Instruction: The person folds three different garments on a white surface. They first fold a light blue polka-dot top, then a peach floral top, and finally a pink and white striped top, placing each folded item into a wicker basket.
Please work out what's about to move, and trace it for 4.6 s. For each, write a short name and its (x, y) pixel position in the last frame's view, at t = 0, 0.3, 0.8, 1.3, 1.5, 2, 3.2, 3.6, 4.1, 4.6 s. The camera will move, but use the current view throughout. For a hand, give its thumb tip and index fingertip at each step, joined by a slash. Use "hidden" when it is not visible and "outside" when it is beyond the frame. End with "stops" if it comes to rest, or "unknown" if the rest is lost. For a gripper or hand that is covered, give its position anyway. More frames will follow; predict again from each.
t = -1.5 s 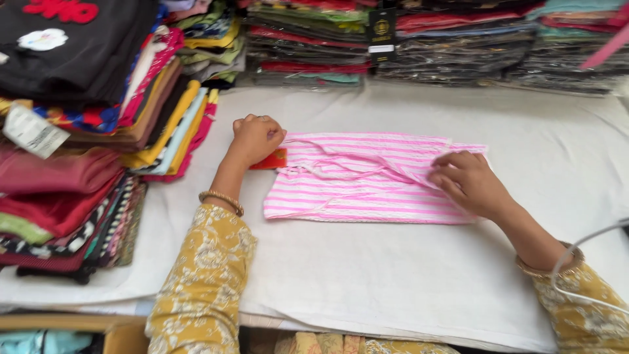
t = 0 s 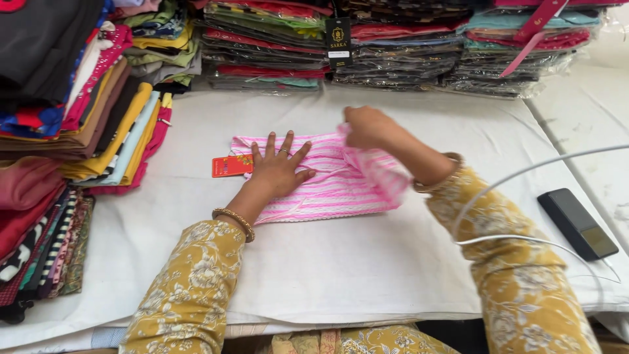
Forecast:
pink and white striped top: (329, 182) (316, 174) (312, 177) (299, 174) (298, 174) (294, 174) (284, 155) (362, 167) (355, 180) (355, 182)
left hand: (316, 171)/(310, 142) (308, 169)/(303, 138) (321, 151)/(321, 127) (289, 138)/(300, 137) (275, 145)/(285, 141) (254, 135)/(261, 124) (244, 137)/(249, 130) (305, 91)/(305, 119) (301, 154)/(293, 170) (324, 192)/(314, 161)
right hand: (349, 141)/(349, 121) (309, 111)/(313, 117) (362, 208)/(344, 180) (314, 190)/(303, 174) (294, 196)/(284, 181) (299, 154)/(295, 130) (336, 156)/(327, 141) (399, 137)/(385, 139) (399, 153)/(391, 160) (387, 176)/(386, 161)

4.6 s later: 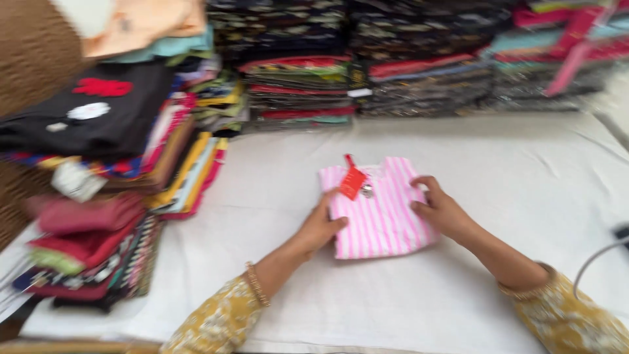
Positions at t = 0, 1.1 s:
pink and white striped top: (379, 209) (106, 88)
left hand: (347, 219)/(339, 190) (31, 103)/(55, 84)
right hand: (412, 203)/(413, 188) (143, 105)/(140, 86)

